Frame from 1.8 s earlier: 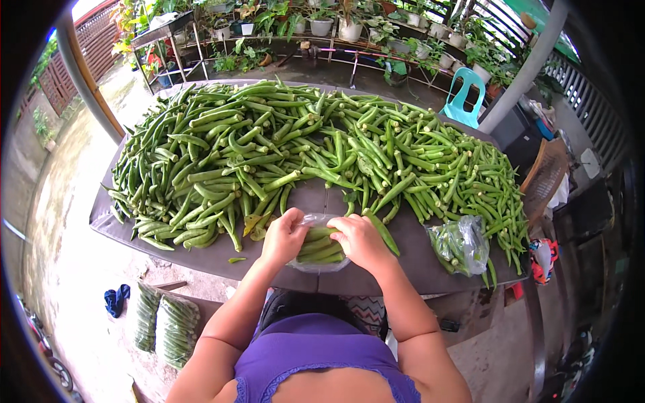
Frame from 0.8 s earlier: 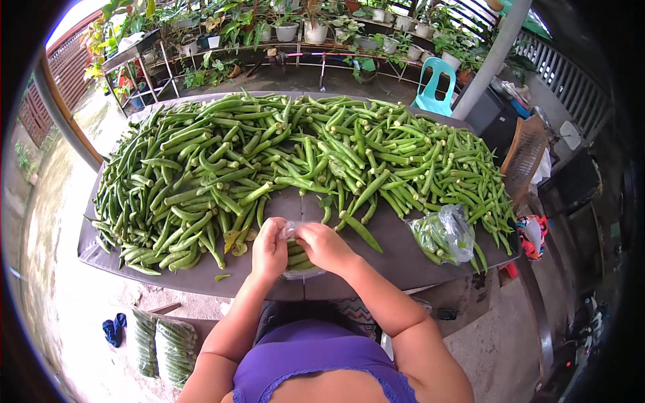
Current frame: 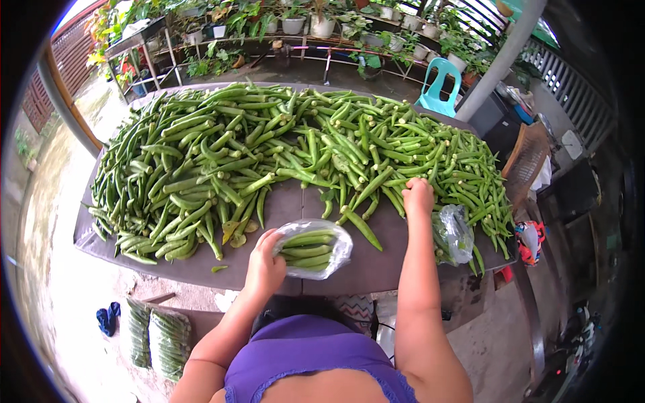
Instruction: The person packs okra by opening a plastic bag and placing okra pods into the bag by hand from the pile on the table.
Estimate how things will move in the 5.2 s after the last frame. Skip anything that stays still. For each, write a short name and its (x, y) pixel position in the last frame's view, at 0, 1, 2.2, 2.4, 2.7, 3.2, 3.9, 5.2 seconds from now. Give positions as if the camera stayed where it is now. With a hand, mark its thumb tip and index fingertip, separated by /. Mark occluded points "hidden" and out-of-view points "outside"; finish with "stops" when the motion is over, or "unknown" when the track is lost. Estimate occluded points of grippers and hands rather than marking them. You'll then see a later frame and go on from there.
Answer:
long okra pod: hidden (345, 257) (306, 270) (308, 267) (309, 266) hidden hidden hidden
green okra pod: hidden hidden hidden hidden hidden (390, 197) (307, 245) hidden
left hand: (273, 257)/(279, 234) (295, 290)/(296, 289) (284, 276)/(287, 263) (281, 279)/(291, 262) (283, 274)/(292, 261) (293, 282)/(296, 256) (284, 264)/(290, 238) (282, 249)/(291, 230)
right hand: (406, 190)/(408, 186) (353, 263)/(356, 252) (312, 278)/(321, 273) (315, 274)/(323, 270) (317, 270)/(321, 267) (390, 207)/(397, 201) (316, 263)/(316, 255) (399, 241)/(396, 237)

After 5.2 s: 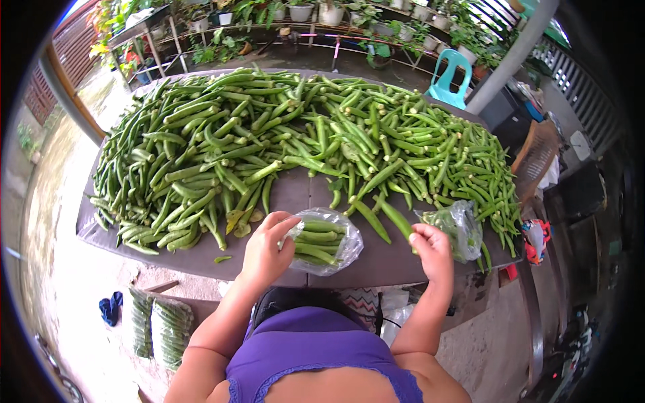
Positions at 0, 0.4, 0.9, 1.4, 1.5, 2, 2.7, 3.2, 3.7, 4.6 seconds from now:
green okra pod: (397, 220) (313, 226) (316, 225) (317, 226) (314, 226) hidden hidden hidden hidden hidden
small okra pod: hidden hidden hidden (394, 204) (398, 208) (311, 223) hidden hidden hidden hidden
green okra pod: hidden hidden hidden hidden hidden hidden (416, 166) (394, 147) (308, 225) hidden
right hand: (408, 235)/(405, 230) (323, 248)/(323, 239) (320, 258)/(321, 253) (390, 211)/(395, 214) (397, 216)/(401, 215) (324, 236)/(324, 227) (409, 158)/(412, 160) (396, 139)/(393, 134) (321, 245)/(314, 229) (424, 187)/(427, 181)

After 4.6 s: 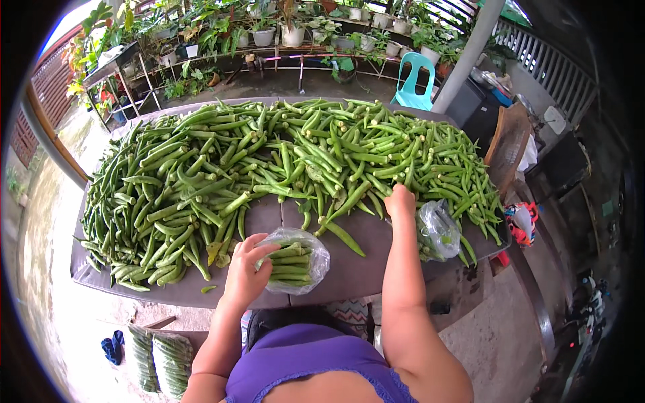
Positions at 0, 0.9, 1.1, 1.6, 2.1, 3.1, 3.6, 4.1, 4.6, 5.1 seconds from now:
clear plastic bag of okra: (293, 261) (280, 266) (280, 266) (280, 266) (280, 266) (278, 262) (288, 264) (281, 262) (274, 260) (284, 259)
bent okra pod: (388, 191) (313, 237) (306, 248) (280, 243) (287, 242) (280, 251) hidden hidden hidden hidden
green okra pod: hidden hidden hidden hidden hidden hidden (423, 160) (356, 201) (273, 249) (272, 247)
left hand: (265, 263)/(275, 247) (294, 252)/(289, 233) (306, 256)/(307, 262) (281, 244)/(290, 243) (286, 245)/(285, 236) (261, 259)/(266, 242) (255, 265)/(268, 252) (260, 259)/(270, 245) (258, 253)/(268, 234) (257, 254)/(269, 234)
right hand: (393, 194)/(395, 188) (315, 237)/(315, 223) (302, 246)/(301, 235) (298, 261)/(295, 250) (297, 255)/(291, 252) (295, 264)/(286, 256) (406, 174)/(411, 166) (353, 197)/(353, 191) (283, 247)/(280, 247) (284, 253)/(273, 248)

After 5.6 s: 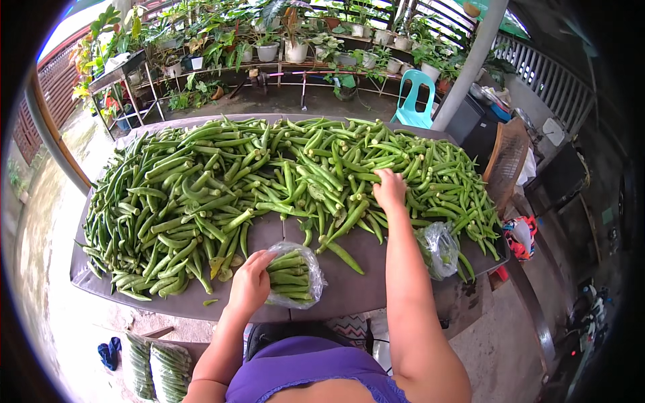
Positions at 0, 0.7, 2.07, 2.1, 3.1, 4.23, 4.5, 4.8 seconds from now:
long light green okra pod: hidden hidden (355, 190) (355, 192) (348, 190) (283, 259) (287, 252) (289, 252)
right hand: (377, 183)/(376, 177) (371, 203)/(375, 203) (358, 179)/(355, 176) (359, 182)/(356, 179) (358, 177)/(357, 172) (293, 256)/(289, 250) (300, 247)/(297, 241) (307, 250)/(306, 245)

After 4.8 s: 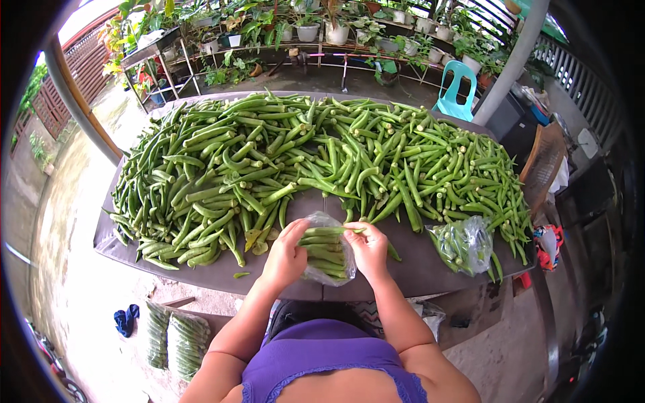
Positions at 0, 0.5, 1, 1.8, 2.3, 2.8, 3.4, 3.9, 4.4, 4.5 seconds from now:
clear plastic bag of okra: (326, 251) (327, 256) (329, 250) (328, 259) (321, 252) (320, 247) (327, 225) (330, 234) (325, 247) (331, 247)
left hand: (298, 247)/(309, 223) (300, 249)/(319, 225) (306, 249)/(319, 223) (306, 264)/(280, 232) (316, 269)/(310, 238) (305, 231)/(302, 234) (336, 247)/(318, 223) (342, 258)/(323, 221) (302, 234)/(306, 242) (296, 228)/(302, 238)
right hand: (348, 230)/(347, 225) (336, 241)/(339, 234) (353, 244)/(345, 232) (345, 244)/(346, 235) (326, 249)/(329, 241) (320, 266)/(334, 227) (347, 216)/(346, 210) (354, 208)/(349, 202) (344, 265)/(348, 240) (350, 270)/(353, 261)

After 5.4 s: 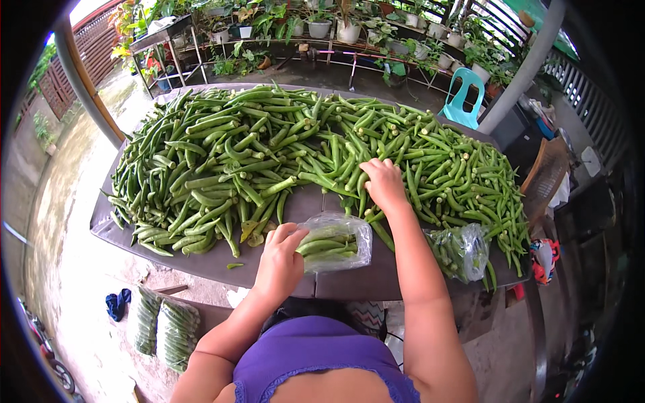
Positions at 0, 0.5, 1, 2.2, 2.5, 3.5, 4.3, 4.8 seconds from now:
curved okra pod: (364, 178) (379, 194) (387, 208) hidden hidden hidden hidden hidden
green okra pod: hidden hidden hidden (408, 182) (389, 193) (321, 232) hidden hidden
green okra pod: hidden hidden hidden hidden hidden hidden (420, 175) (326, 243)
left hand: (293, 253)/(306, 231) (318, 272)/(323, 262) (319, 273)/(321, 260) (295, 259)/(299, 232) (303, 263)/(308, 235) (296, 256)/(302, 227) stops
right hand: (368, 180)/(365, 169) (377, 193)/(365, 194) (383, 211)/(373, 207) (414, 192)/(420, 187) (380, 214)/(383, 205) (343, 242)/(336, 234) (411, 171)/(411, 171) (331, 253)/(326, 237)

